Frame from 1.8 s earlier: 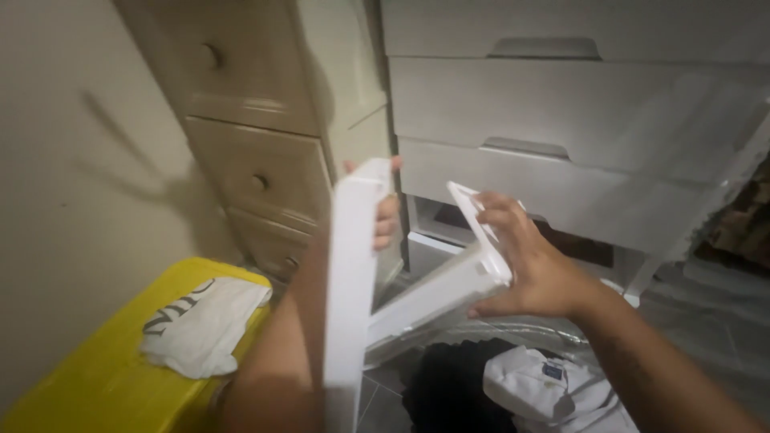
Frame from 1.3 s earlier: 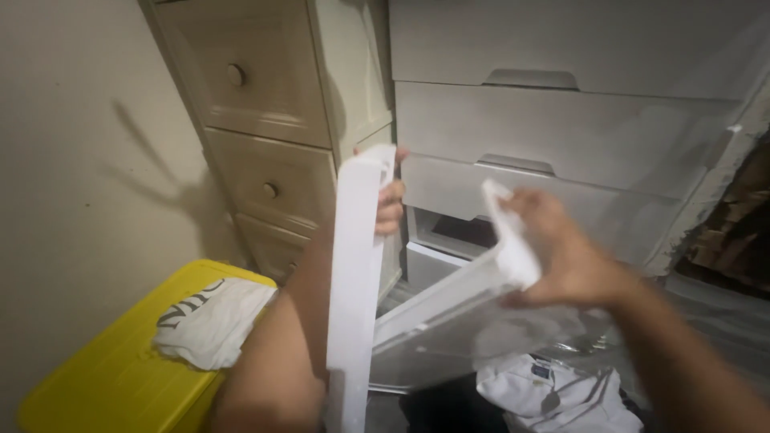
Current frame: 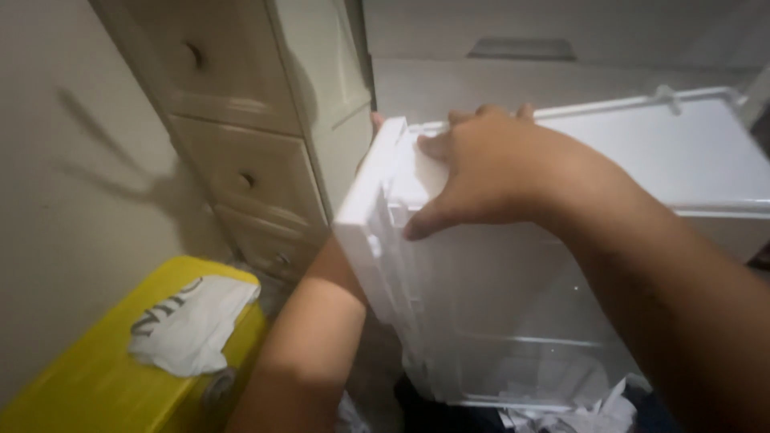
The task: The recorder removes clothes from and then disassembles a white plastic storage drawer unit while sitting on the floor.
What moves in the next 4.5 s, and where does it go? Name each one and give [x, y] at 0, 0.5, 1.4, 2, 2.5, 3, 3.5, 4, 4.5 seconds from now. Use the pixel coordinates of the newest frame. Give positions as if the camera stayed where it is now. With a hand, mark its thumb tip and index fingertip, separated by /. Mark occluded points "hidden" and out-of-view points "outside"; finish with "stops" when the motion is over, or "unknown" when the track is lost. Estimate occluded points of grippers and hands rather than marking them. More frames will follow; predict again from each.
white plastic drawer bin: [553, 265] [551, 270] [568, 269] [549, 258] [540, 253] [606, 274] [591, 273] [617, 274] [624, 289]
white drawer front panel: [385, 247] [389, 248] [389, 249] [333, 235] [400, 224] [334, 268] [390, 247] [400, 248] [402, 248]
left hand: [372, 126]/[428, 137] [367, 126]/[411, 142] [371, 106]/[406, 138] [310, 137]/[331, 138] [336, 136]/[370, 149] [310, 142]/[342, 165] [351, 100]/[397, 138] [367, 97]/[411, 136] [373, 97]/[415, 141]
right hand: [417, 239]/[430, 150] [414, 249]/[440, 165] [416, 248]/[448, 154] [446, 224]/[468, 130] [432, 205]/[468, 153] [552, 262]/[535, 140] [489, 229]/[522, 125] [440, 267]/[478, 162] [436, 268]/[478, 170]

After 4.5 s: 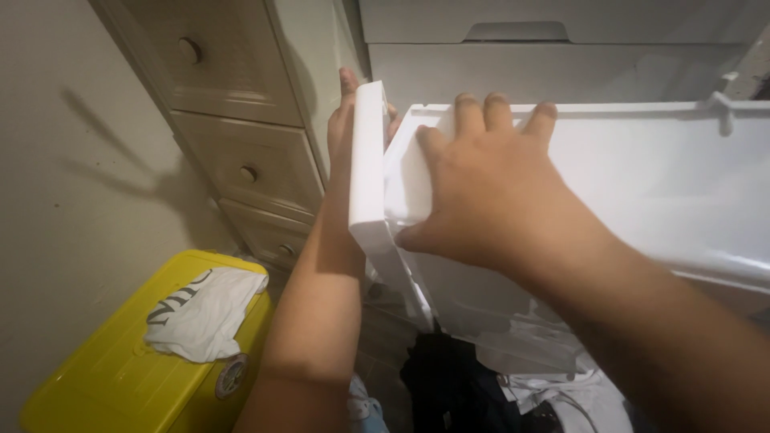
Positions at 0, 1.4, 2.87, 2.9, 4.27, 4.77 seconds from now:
white plastic drawer bin: [584, 247] outside [511, 417] [509, 416] outside outside
white drawer front panel: [379, 223] [445, 362] [396, 339] [395, 339] [544, 316] [566, 326]
left hand: [340, 72]/[386, 116] [427, 205]/[467, 251] [372, 374]/[365, 336] [368, 376]/[362, 337] [443, 329]/[456, 287] [458, 338]/[472, 297]
right hand: [408, 238]/[446, 141] [474, 372]/[492, 337] [422, 383]/[401, 337] [422, 372]/[403, 327] unknown

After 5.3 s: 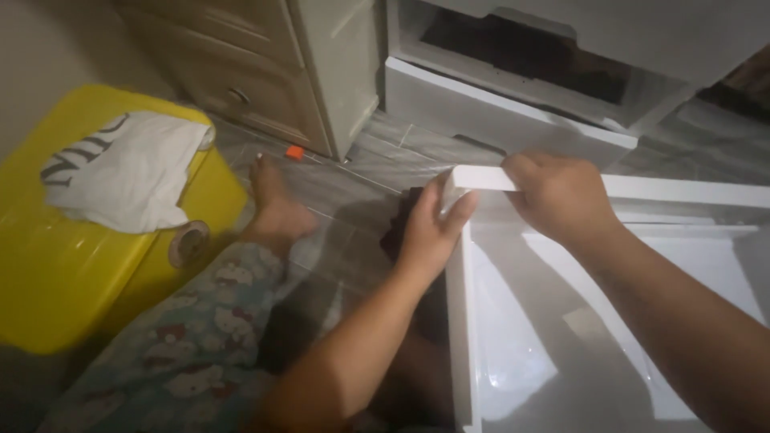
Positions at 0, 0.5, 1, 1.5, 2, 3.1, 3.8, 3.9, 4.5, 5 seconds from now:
white plastic drawer bin: [614, 325] [614, 323] [613, 327] [618, 333] [552, 284] [501, 290] [452, 286] [457, 282] [491, 285] [548, 180]
white drawer front panel: [614, 198] [623, 202] [620, 210] [622, 218] [550, 167] [518, 185] [473, 183] [476, 180] [498, 184] outside
left hand: [475, 203]/[463, 172] [475, 221]/[469, 183] [470, 226]/[465, 195] [474, 243]/[459, 206] [393, 177]/[393, 147] [370, 164]/[370, 153] [347, 185]/[344, 173] [350, 183]/[347, 172] [637, 231]/[560, 165] [726, 10]/[691, 1]
right hand: [510, 189]/[507, 172] [513, 193]/[521, 186] [508, 208]/[518, 201] [508, 217]/[514, 206] [725, 200]/[762, 154] outside outside outside [646, 219]/[644, 197] [763, 109]/outside

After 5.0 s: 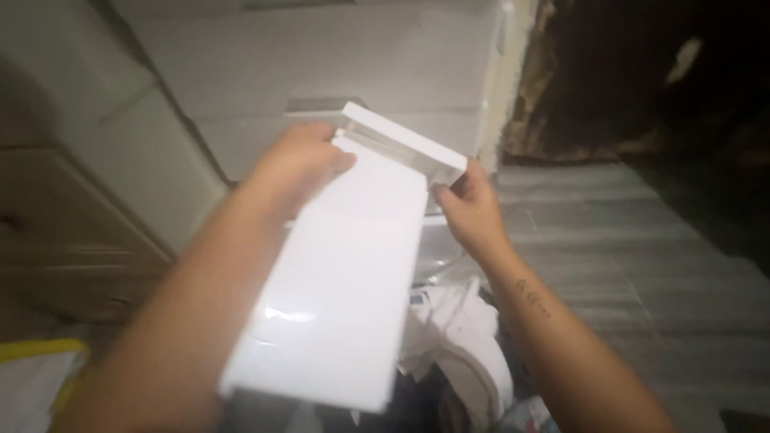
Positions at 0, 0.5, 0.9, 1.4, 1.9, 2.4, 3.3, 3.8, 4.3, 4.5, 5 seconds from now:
white plastic drawer bin: [337, 283] [246, 261] [242, 256] [213, 267] [162, 323] [283, 377] [374, 348] [384, 343] [380, 348] stops
white drawer front panel: [403, 150] [286, 124] [288, 132] [262, 134] [275, 209] [357, 237] [355, 261] [359, 258] [356, 268] [357, 268] [351, 264]
left hand: [355, 161]/[350, 155] [235, 145]/[217, 160] [229, 142]/[210, 159] [196, 146]/[192, 162] [196, 200]/[198, 188] [324, 242]/[320, 240] [459, 229]/[464, 237] [463, 233]/[440, 190] [481, 254]/[462, 222] [478, 261]/[456, 214] [445, 232]/[446, 206]
right hand: [435, 187]/[441, 165] [327, 171]/[338, 156] [323, 170]/[325, 155] [287, 181]/[302, 157] [313, 283]/[279, 180] [391, 288]/[354, 229] [467, 226]/[460, 203] [463, 239]/[464, 206] [472, 243]/[466, 214] [466, 243]/[464, 213] [455, 259]/[459, 216]

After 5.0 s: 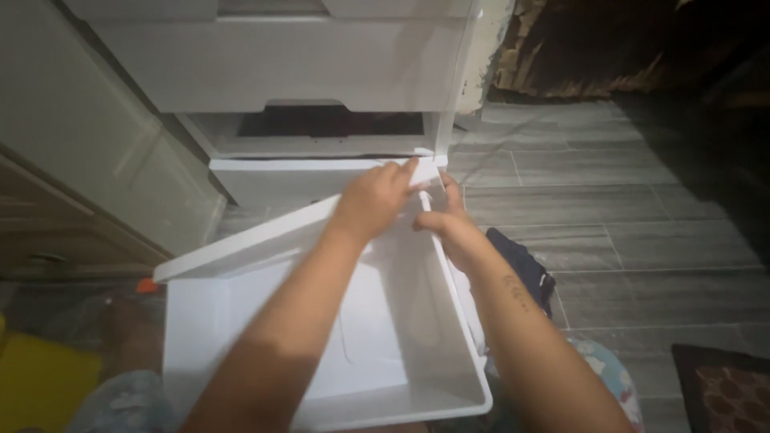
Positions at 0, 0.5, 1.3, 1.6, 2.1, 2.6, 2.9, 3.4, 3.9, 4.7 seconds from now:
white plastic drawer bin: [331, 325] [325, 326] [315, 337] [314, 336] [295, 309] [303, 240] [249, 250] [282, 286] [300, 264] [267, 187]
white drawer front panel: [301, 226] [295, 238] [289, 242] [284, 243] [244, 225] [172, 176] [96, 276] [171, 367] [295, 353] [249, 270]
left hand: [412, 190]/[414, 159] [413, 198]/[408, 171] [385, 215]/[406, 180] [315, 234]/[320, 217] [209, 236]/[212, 234] [161, 242]/[139, 233] [119, 286]/[89, 274] [156, 310]/[181, 299] [204, 332]/[237, 315] [195, 238]/[203, 239]
right hand: [422, 221]/[430, 171] [418, 214]/[420, 184] [404, 205]/[420, 182] [409, 204]/[410, 181] [413, 242]/[434, 188] [444, 271]/[399, 256] [368, 323]/[379, 271] [379, 199]/[380, 172] [348, 123]/[362, 104] [512, 108]/[543, 101]

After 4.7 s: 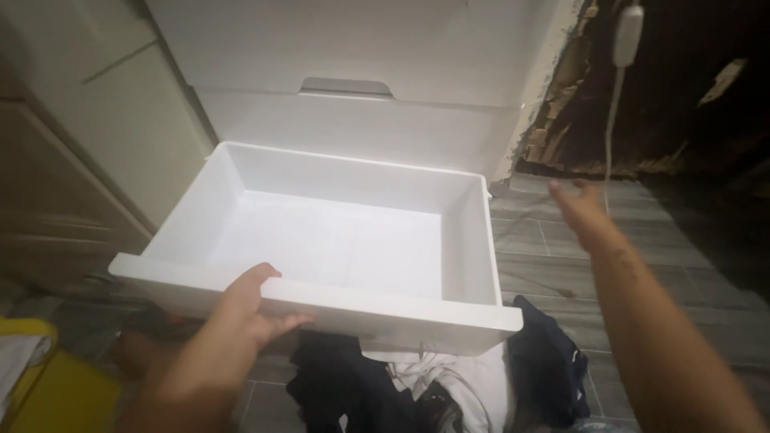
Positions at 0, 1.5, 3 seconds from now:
white plastic drawer bin: [337, 235] [355, 218] [350, 205]
white drawer front panel: [313, 307] [351, 276] [339, 246]
white electrical cord: [612, 114] [533, 104] [533, 104]
left hand: [276, 273]/[276, 275] [310, 239]/[313, 239] [316, 219]/[321, 219]
right hand: [549, 183]/[577, 179] [481, 192]/[485, 190] [465, 221]/[474, 221]

